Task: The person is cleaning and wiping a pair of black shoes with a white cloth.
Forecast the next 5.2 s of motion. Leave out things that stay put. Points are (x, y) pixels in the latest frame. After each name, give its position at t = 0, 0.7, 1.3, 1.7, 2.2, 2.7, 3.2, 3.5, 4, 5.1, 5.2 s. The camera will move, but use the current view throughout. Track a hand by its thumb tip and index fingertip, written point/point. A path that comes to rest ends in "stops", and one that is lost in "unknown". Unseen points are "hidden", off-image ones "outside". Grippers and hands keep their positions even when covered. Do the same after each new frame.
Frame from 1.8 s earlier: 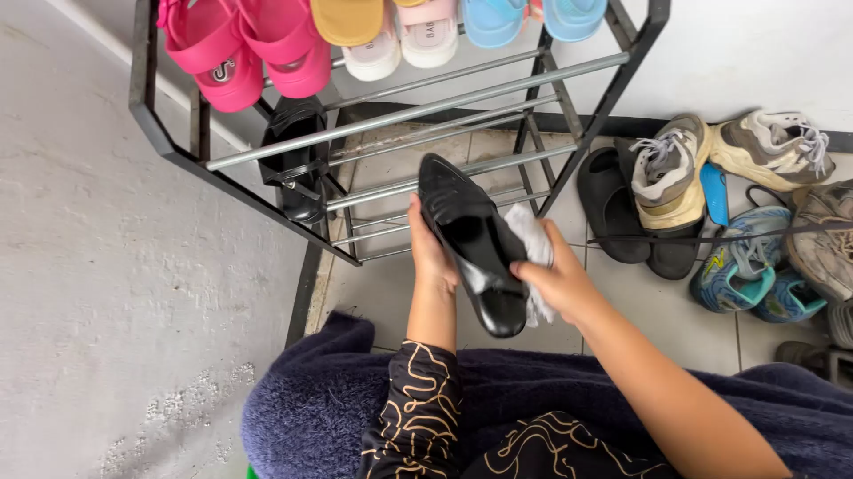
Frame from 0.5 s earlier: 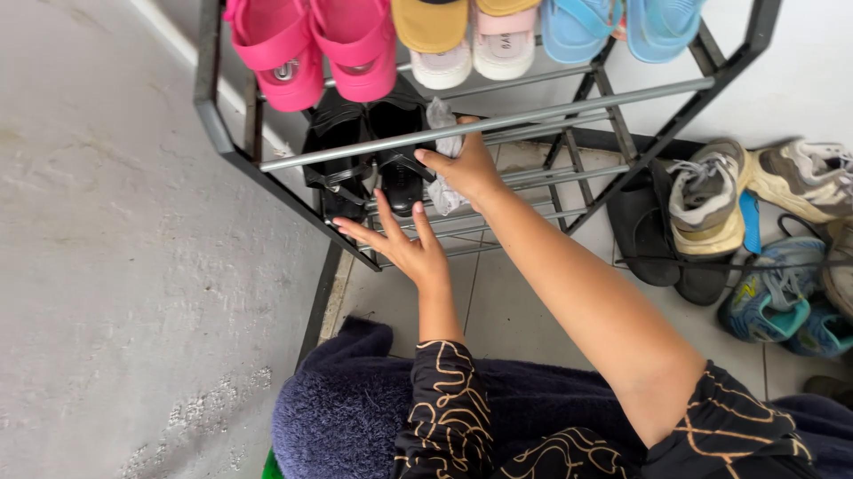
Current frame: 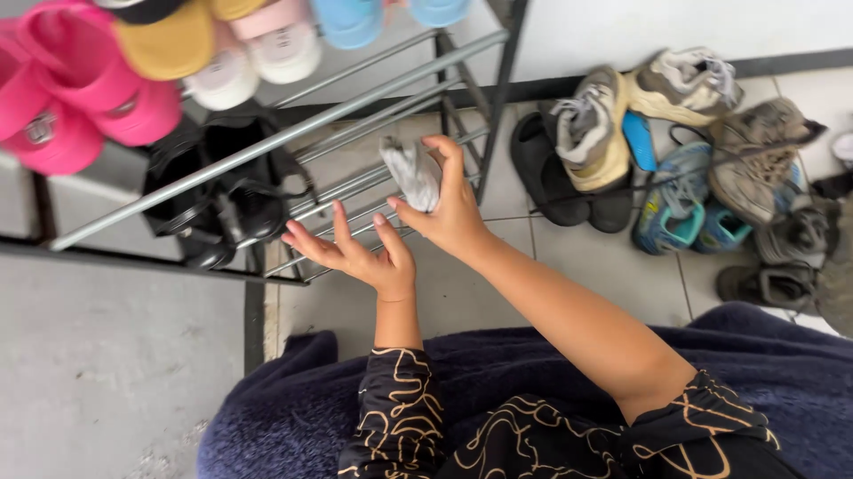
white cloth: (412, 173) (605, 199) (713, 211) (742, 222) (809, 195) (561, 240) (631, 168) (547, 199) (548, 213) (540, 219) (541, 218)
dark grey lace-up sneaker: (797, 236) (797, 236) (797, 236) (797, 236) (786, 195) (594, 130) (515, 189) (524, 210) (525, 218) (534, 214) (535, 215)
grey and cream sneaker: (590, 130) (590, 130) (568, 141) (590, 127) (565, 135) (581, 134) stops
left hand: (375, 214)/(337, 201) (569, 234)/(568, 215) (571, 185)/(551, 153) (606, 171)/(612, 159) (567, 184)/(557, 159) (581, 195)/(563, 161) (495, 231)/(490, 205) (491, 246)/(498, 239) (487, 254)/(492, 239) (494, 257)/(498, 234) (495, 255)/(499, 234)
right hand: (391, 202)/(430, 138) (595, 203)/(608, 185) (691, 211)/(713, 210) (722, 234)/(753, 232) (788, 201)/(820, 206) (567, 236)/(578, 217) (633, 160)/(641, 130) (558, 235)/(538, 204) (556, 248)/(536, 224) stops

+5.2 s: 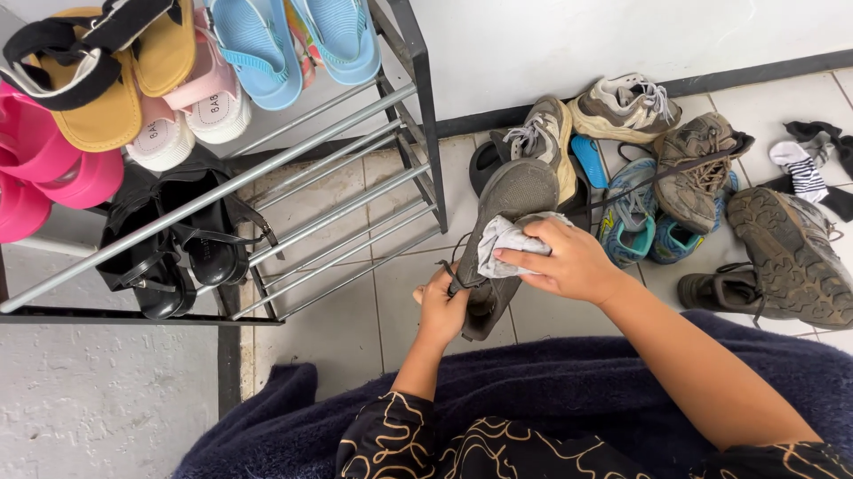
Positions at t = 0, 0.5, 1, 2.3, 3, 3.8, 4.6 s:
white cloth: (508, 246) (516, 238) (548, 197) (494, 259) (521, 239) (549, 221) (527, 275)
dark grey lace-up sneaker: (504, 239) (503, 247) (495, 240) (478, 222) (496, 267) (503, 239) (522, 204)
left hand: (468, 284)/(470, 261) (467, 283)/(469, 263) (468, 290)/(473, 254) (481, 277)/(454, 252) (489, 270)/(496, 263) (508, 223)/(482, 223) (459, 245)/(491, 234)
right hand: (526, 275)/(498, 257) (532, 266)/(508, 247) (549, 217)/(544, 185) (497, 273)/(513, 236) (515, 260)/(526, 226) (530, 242)/(543, 209) (505, 288)/(543, 250)

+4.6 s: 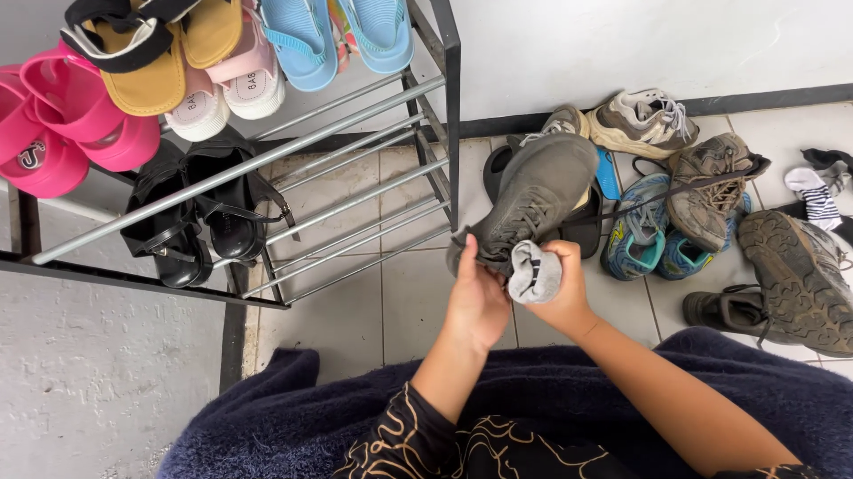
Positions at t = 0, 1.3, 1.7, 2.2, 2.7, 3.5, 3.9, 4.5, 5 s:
white cloth: (533, 273) (511, 237) (558, 199) (561, 199) (479, 255) (546, 205) (577, 203) (496, 247) (495, 244)
dark grey lace-up sneaker: (533, 202) (503, 214) (456, 233) (464, 241) (460, 243) (461, 246) (479, 248) (466, 253) (451, 252)
left hand: (469, 238)/(501, 230) (438, 247)/(482, 235) (483, 271)/(477, 258) (507, 292)/(495, 275) (510, 299)/(494, 260) (505, 295)/(487, 265) (476, 267)/(474, 249) (481, 265)/(481, 246) (478, 266)/(475, 252)
right hand: (511, 284)/(551, 249) (513, 269)/(497, 240) (559, 206)/(573, 182) (561, 207)/(566, 182) (484, 283)/(470, 257) (547, 228)/(541, 202) (573, 213)/(576, 183) (505, 276)/(484, 251) (509, 266)/(495, 236)

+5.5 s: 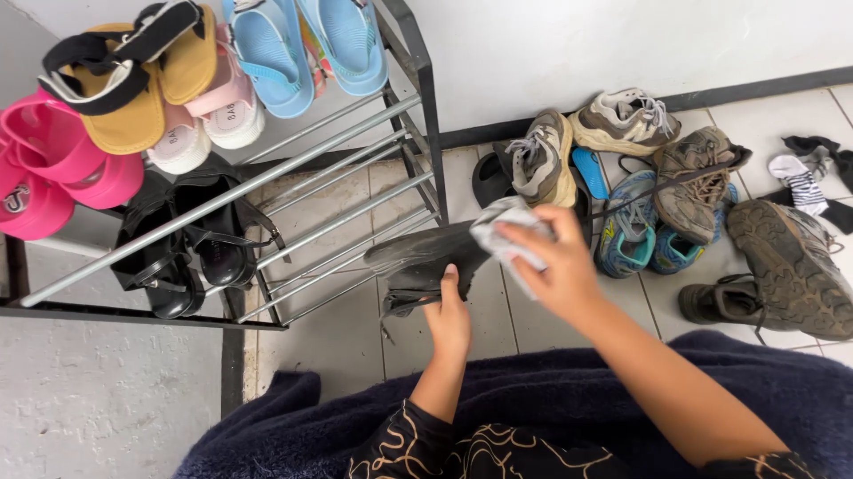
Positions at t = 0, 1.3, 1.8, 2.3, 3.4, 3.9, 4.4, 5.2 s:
white cloth: (509, 233) (527, 222) (565, 197) (502, 307) (550, 229) (553, 211) (526, 230) (501, 246)
dark grey lace-up sneaker: (440, 262) (515, 254) (509, 252) (485, 249) (519, 275) (521, 269) (491, 254) (519, 221)
left hand: (450, 269)/(448, 258) (474, 270)/(499, 261) (457, 273)/(477, 269) (443, 275)/(456, 272) (490, 286)/(502, 286) (484, 279)/(490, 284) (477, 265)/(487, 261) (447, 250)/(492, 237)
right hand: (516, 259)/(506, 226) (540, 243)/(528, 215) (568, 219)/(565, 189) (512, 332)/(496, 311) (555, 227)/(554, 208) (554, 242)/(545, 211) (521, 260)/(517, 229) (504, 273)/(492, 246)

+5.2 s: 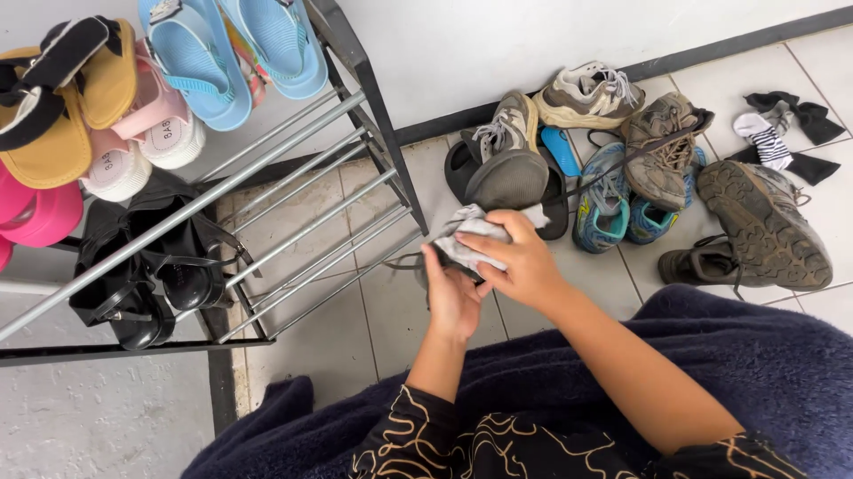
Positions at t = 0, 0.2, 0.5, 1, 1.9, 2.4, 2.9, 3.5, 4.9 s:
white cloth: (476, 237) (526, 191) (480, 226) (484, 228) (492, 220) (502, 214) (519, 218) (559, 177) (529, 198)
dark grey lace-up sneaker: (493, 210) (480, 225) (466, 244) (459, 257) (463, 242) (439, 237) (423, 234) (488, 250) (450, 229)
left hand: (423, 246)/(468, 228) (410, 254)/(443, 282) (467, 274)/(478, 243) (514, 298)/(503, 277) (477, 279)/(476, 266) (451, 272)/(458, 262) (436, 273)/(444, 262) (482, 297)/(491, 290) (409, 263)/(422, 246)
right hand: (481, 264)/(466, 238) (531, 222)/(518, 191) (494, 256)/(480, 225) (489, 240)/(483, 206) (501, 247)/(489, 220) (512, 242)/(494, 218) (521, 242)/(504, 218) (555, 201)/(544, 167) (523, 222)/(518, 190)

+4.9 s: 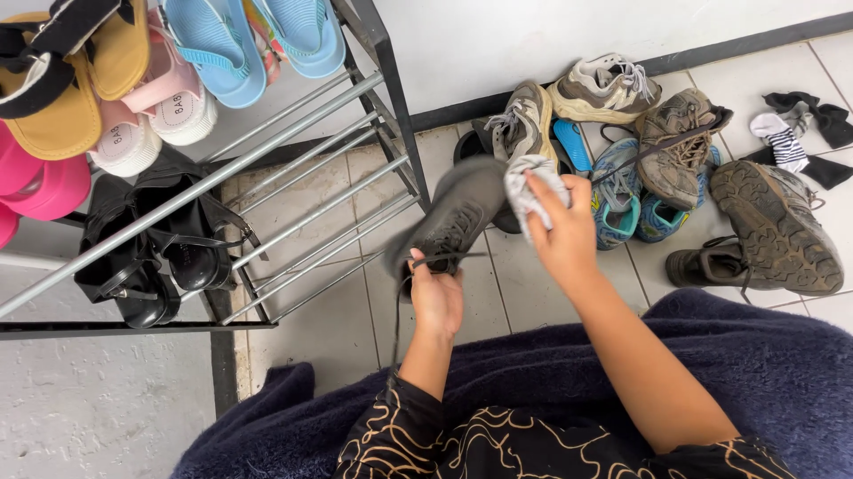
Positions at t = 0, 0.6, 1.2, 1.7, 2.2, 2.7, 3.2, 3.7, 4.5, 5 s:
white cloth: (534, 190) (542, 185) (524, 165) (510, 233) (549, 194) (526, 185) (589, 247) (538, 216) (592, 200) (589, 203)
dark grey lace-up sneaker: (453, 221) (474, 217) (489, 229) (495, 226) (503, 242) (499, 234) (495, 195) (541, 181) (506, 187) (492, 192)
left hand: (410, 253)/(424, 237) (414, 248)/(465, 227) (449, 249)/(470, 243) (474, 254)/(487, 253) (478, 254)/(481, 254) (480, 246)/(490, 243) (481, 215)/(484, 200) (452, 218)/(524, 202) (414, 226)/(493, 212) (421, 226)/(490, 208)
right hand: (527, 215)/(523, 182) (542, 204)/(542, 173) (532, 178)/(531, 146) (520, 262)/(505, 236) (535, 203)/(546, 180) (517, 211)/(526, 186) (596, 241)/(614, 232) (557, 226)/(570, 196) (587, 207)/(596, 181) (582, 216)/(590, 188)

